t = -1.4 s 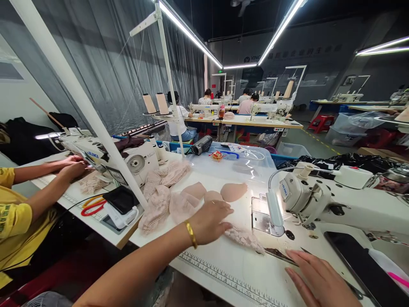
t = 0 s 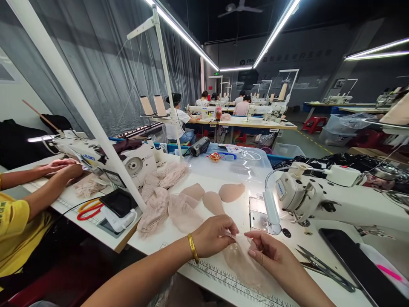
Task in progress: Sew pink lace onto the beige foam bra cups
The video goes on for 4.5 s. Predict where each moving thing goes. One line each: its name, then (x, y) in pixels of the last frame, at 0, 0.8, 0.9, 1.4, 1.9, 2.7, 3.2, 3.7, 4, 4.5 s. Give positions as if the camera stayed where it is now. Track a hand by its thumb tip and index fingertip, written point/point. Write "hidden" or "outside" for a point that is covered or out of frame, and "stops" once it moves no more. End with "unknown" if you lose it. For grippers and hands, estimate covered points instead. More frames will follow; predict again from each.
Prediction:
patterned pink lace piece: (244, 261) (237, 254) (240, 255) (261, 268) (254, 225) (238, 216) (237, 216) (244, 212) (245, 211) (247, 209)
beige foam bra cup: (231, 192) (236, 188) (237, 189) (246, 255) (256, 221) (260, 225) (262, 226) (267, 228) stops
left hand: (233, 241)/(232, 237) (230, 198)/(231, 200) (232, 194)/(232, 197) (248, 245)/(239, 239) (241, 225)/(242, 226) (255, 234)/(252, 234) (263, 235)/(256, 235) unknown
right hand: (249, 246)/(245, 237) (256, 230)/(255, 243) (256, 230)/(254, 240) (259, 234)/(256, 239) (274, 244)/(263, 238) (281, 240)/(266, 236) (283, 242)/(269, 239) (281, 238)/(268, 230) stops

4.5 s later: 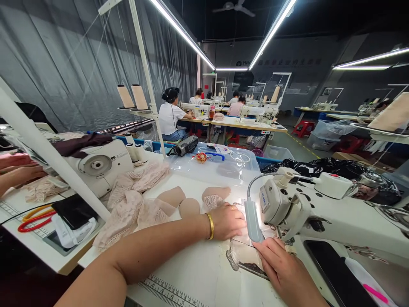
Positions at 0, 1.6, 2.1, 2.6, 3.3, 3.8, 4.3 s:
patterned pink lace piece: (229, 219) (223, 286) (235, 291) (252, 296) (259, 277) stops
beige foam bra cup: (247, 242) (239, 303) (246, 298) (254, 287) (257, 258) (261, 256) (258, 254)
left hand: (241, 232)/(238, 228) (224, 271)/(229, 254) (237, 266)/(245, 263) outside (243, 287)/(244, 285) (255, 292)/(251, 286) (250, 285)/(246, 279)

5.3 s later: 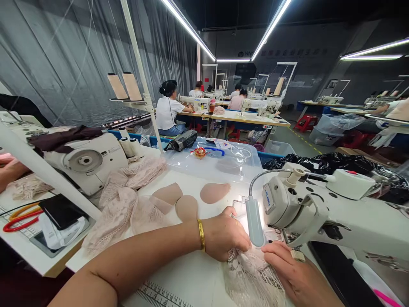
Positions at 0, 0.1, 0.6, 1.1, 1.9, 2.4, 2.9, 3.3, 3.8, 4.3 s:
patterned pink lace piece: (254, 271) (254, 269) (253, 261) (251, 260) (270, 262) (266, 258) (264, 256) (264, 253) stops
beige foam bra cup: (252, 243) (252, 242) (251, 240) (249, 239) (242, 256) (253, 250) (253, 246) (252, 241) (252, 242) (250, 235)
left hand: (224, 246)/(230, 250) (225, 243)/(230, 246) (226, 239)/(232, 242) (225, 240)/(241, 244) (230, 261)/(236, 255) (233, 242)/(234, 246) (231, 238)/(233, 243) (234, 238)/(234, 242) (234, 241)/(235, 244) (232, 238)/(234, 242)
right hand: (277, 262)/(265, 265) (276, 261)/(263, 257) (281, 252)/(269, 245) (281, 254)/(268, 239) (284, 262)/(271, 260) (267, 255)/(258, 239) (268, 255)/(260, 238) (276, 253)/(271, 241) (275, 253)/(271, 242) (277, 253)/(274, 245)

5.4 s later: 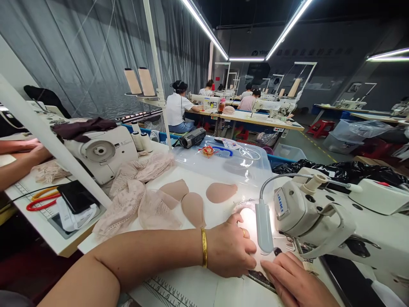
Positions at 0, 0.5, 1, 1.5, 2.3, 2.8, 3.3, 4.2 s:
sheer pink lace piece: (158, 211) (158, 211) (158, 211) (187, 287) (185, 296) (186, 298) (189, 290) (189, 290)
patterned pink lace piece: (256, 243) (261, 234) hidden hidden hidden hidden hidden hidden
beige foam bra cup: (251, 230) (252, 217) (247, 212) stops
beige foam bra cup: (174, 190) (174, 190) (174, 190) (174, 190) (174, 190) (174, 190) (176, 195) (184, 203)
left hand: (246, 262)/(240, 262) (249, 242)/(244, 242) (180, 269)/(186, 250) (175, 256)/(173, 239) (198, 282)/(191, 260) (201, 277)/(193, 255) (179, 202)/(180, 192) (182, 206)/(186, 208)
right hand: (275, 273)/(264, 273) (269, 261)/(261, 247) unknown

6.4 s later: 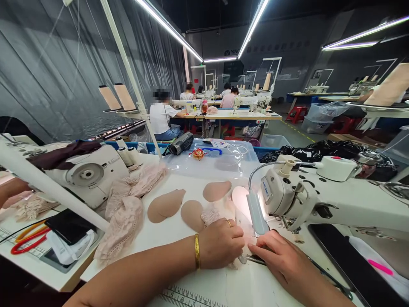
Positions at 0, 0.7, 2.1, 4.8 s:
sheer pink lace piece: (222, 221) (223, 223) (245, 225) (247, 297)
beige foam bra cup: (239, 248) (241, 248) (252, 247) outside
left hand: (242, 250)/(234, 249) (246, 251)/(241, 246) (241, 228)/(245, 227) outside
right hand: (263, 252)/(251, 251) (265, 253)/(249, 245) (265, 244)/(258, 239) unknown

